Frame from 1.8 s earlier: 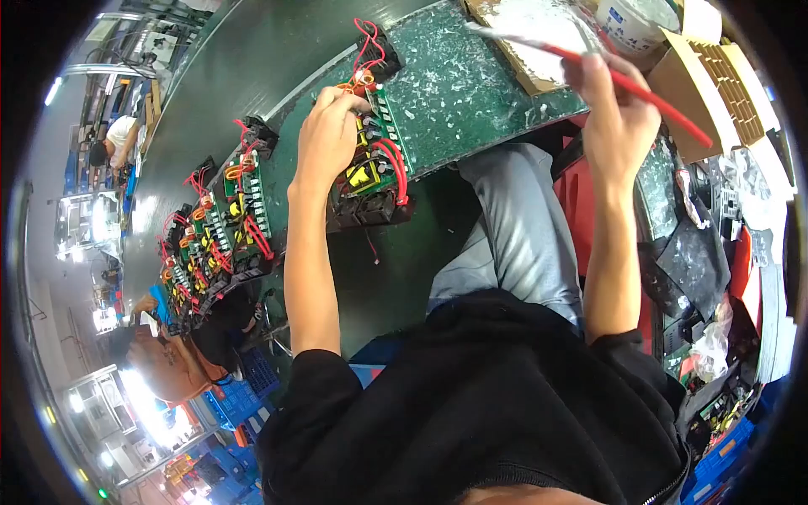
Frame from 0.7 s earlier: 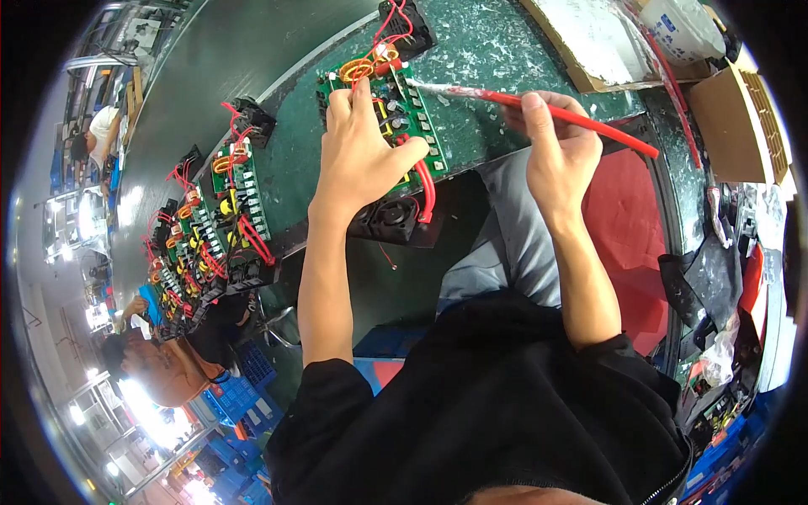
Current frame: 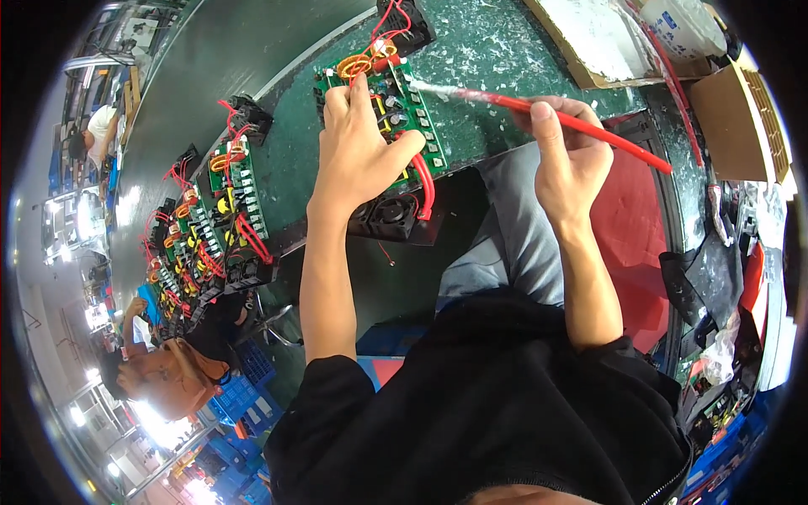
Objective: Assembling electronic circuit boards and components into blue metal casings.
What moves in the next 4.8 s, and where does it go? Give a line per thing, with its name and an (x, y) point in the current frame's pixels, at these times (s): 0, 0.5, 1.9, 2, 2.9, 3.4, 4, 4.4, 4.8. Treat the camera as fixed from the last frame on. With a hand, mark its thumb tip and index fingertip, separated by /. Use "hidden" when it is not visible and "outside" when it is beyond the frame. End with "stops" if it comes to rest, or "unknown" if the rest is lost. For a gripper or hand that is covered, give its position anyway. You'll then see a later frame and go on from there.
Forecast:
red-handled brush: (543, 111) (530, 130) (669, 85) (655, 87) (546, 145) (550, 151) (548, 170) (548, 182) (552, 191)
right hand: (541, 105)/(539, 100) (513, 127)/(515, 111) (658, 68)/(657, 55) (646, 77)/(643, 62) (553, 141)/(549, 134) (545, 148)/(544, 137) (543, 168)/(544, 153) (532, 178)/(534, 163) (544, 188)/(544, 178)

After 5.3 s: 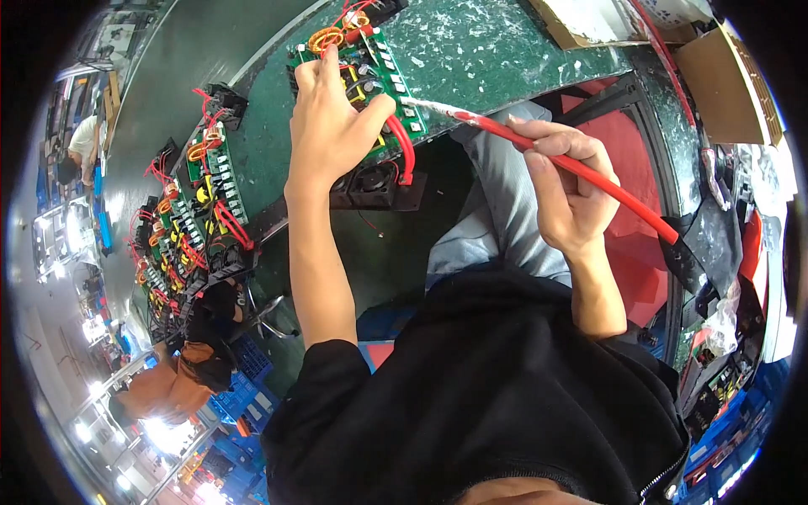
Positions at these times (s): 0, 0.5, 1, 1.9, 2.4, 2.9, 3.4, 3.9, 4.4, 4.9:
red-handled brush: (549, 153) (552, 154) (557, 144) (563, 146) (562, 137) (680, 56) (600, 54) stops
green circuit board with wired black end panels: (356, 93) (358, 96) (360, 95) (359, 95) (358, 94) (353, 94) (348, 91) (360, 89) (362, 125) (372, 122)
right hand: (529, 156)/(538, 145) (530, 151)/(533, 140) (547, 146)/(553, 133) (554, 145)/(558, 134) (556, 139)/(567, 126) (673, 40)/(677, 38) (459, 210)/(477, 167) (451, 69)/(452, 74) outside/(438, 14) (480, 152)/(496, 125)

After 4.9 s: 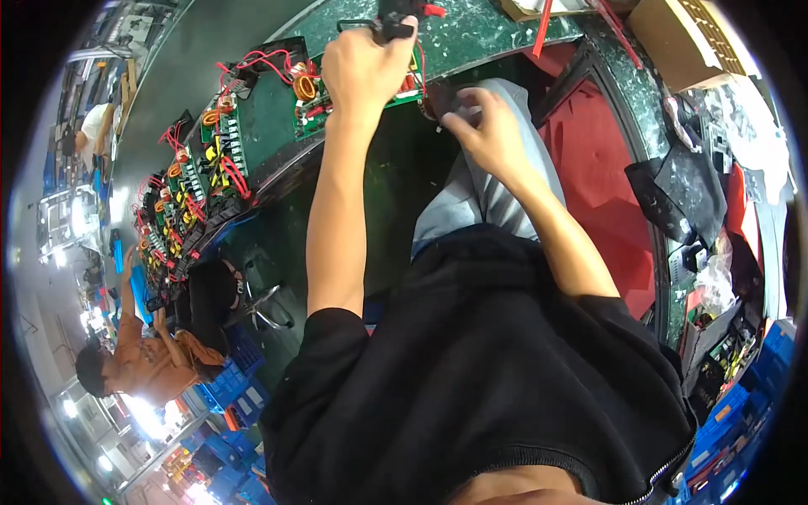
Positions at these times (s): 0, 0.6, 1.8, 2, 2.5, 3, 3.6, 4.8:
left hand: (416, 24)/(391, 48) (398, 11)/(387, 41) (397, 22)/(377, 45) (399, 27)/(373, 51) (401, 32)/(373, 56) (408, 15)/(389, 39) (405, 24)/(389, 50) (404, 3)/(390, 40)
right hand: (450, 113)/(465, 92) (471, 118)/(458, 115) (441, 79)/(430, 68) (447, 79)/(432, 69) (446, 88)/(426, 66) (397, 117)/(400, 102) (465, 82)/(458, 73) (441, 75)/(436, 67)

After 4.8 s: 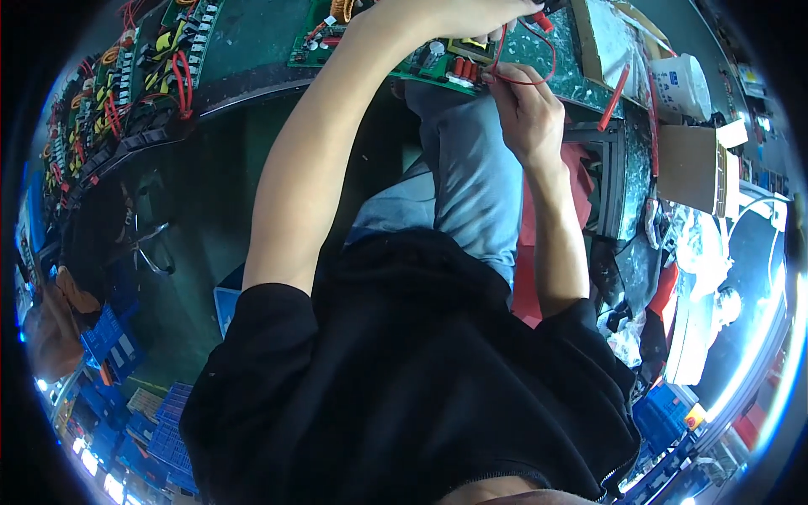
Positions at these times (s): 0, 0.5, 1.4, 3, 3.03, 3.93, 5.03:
green circuit board with wired black end panels: (394, 53) (390, 47) (429, 30) (410, 35) (410, 34) (415, 36) (416, 40)
white glue tube with nozzle: (654, 221) (654, 221) (654, 221) (652, 223) (651, 220) (651, 249) (548, 152)
left hand: (543, 2)/(487, 17) outside/(511, 13) (519, 4)/(469, 14) (487, 30)/(432, 35) (487, 31)/(433, 35) (491, 38)/(441, 35) (488, 41)/(439, 40)
right hand: (494, 77)/(496, 67) (490, 82)/(492, 72) (472, 96)/(473, 73) (645, 234)/(648, 229) (643, 233)/(645, 229) (656, 249)/(652, 250) (551, 143)/(537, 135)

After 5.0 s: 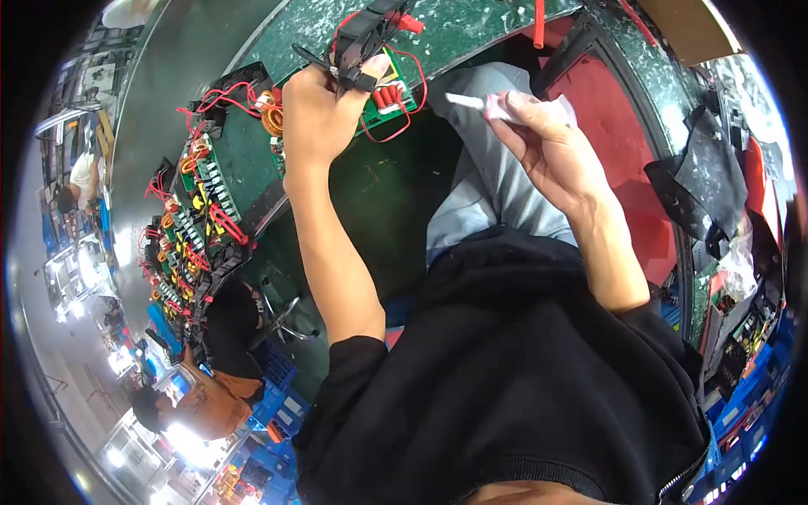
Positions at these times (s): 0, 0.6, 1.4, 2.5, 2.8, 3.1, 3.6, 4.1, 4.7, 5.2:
green circuit board with wired black end panels: (338, 107) (345, 103) (349, 100) (349, 100) (354, 92) (329, 114) (312, 135) (339, 99) (317, 100) (117, 254)
white glue tube with nozzle: (520, 110) (481, 91) (476, 96) (476, 102) (529, 113) (677, 118) (656, 39) (663, 87) stops
left hand: (384, 62)/(361, 87) (367, 64)/(358, 70) (371, 63)/(361, 72) (372, 67)/(364, 56) (373, 67)/(362, 60) (392, 81)/(363, 86) (319, 230)/(314, 230) (264, 90)/(262, 60) (253, 107)/(239, 102) (128, 285)/(120, 284)
right hand: (519, 98)/(505, 98) (471, 81)/(462, 76) (465, 84)/(455, 84) (469, 87)/(460, 87) (523, 97)/(521, 83) (689, 123)/(696, 115) (667, 80)/(711, 84) (398, 80)/(424, 7) (432, 10)/(440, 23) (124, 130)/(150, 119)

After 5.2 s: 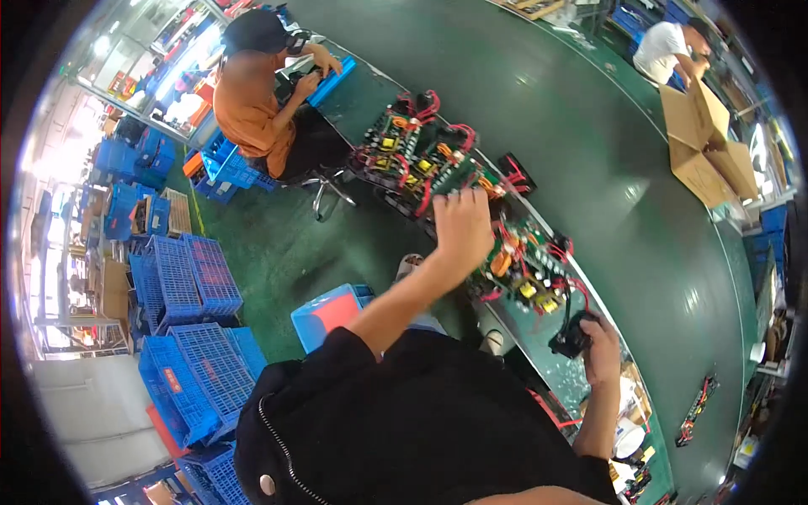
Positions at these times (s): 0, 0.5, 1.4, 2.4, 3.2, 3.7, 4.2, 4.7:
green circuit board with wired black end panels: (528, 271) (352, 113) hidden hidden hidden hidden hidden hidden
green circuit board with wired black end panels: (697, 409) (697, 409) (697, 409) (687, 388) (611, 331) (573, 338) stops
left hand: (481, 214)/(482, 199) (389, 79)/(390, 82) (465, 138)/(467, 133) (707, 367)/(710, 355) (598, 315)/(586, 302) (541, 348)/(540, 324) (571, 326)/(569, 305) (571, 328)/(568, 305)
right hand: (587, 323)/(583, 310) (334, 163)/(330, 164) (630, 401)/(631, 403) (672, 415)/(670, 419) (640, 350)/(644, 341) (614, 351)/(618, 347) (554, 366)/(551, 362) (556, 356)/(552, 355)

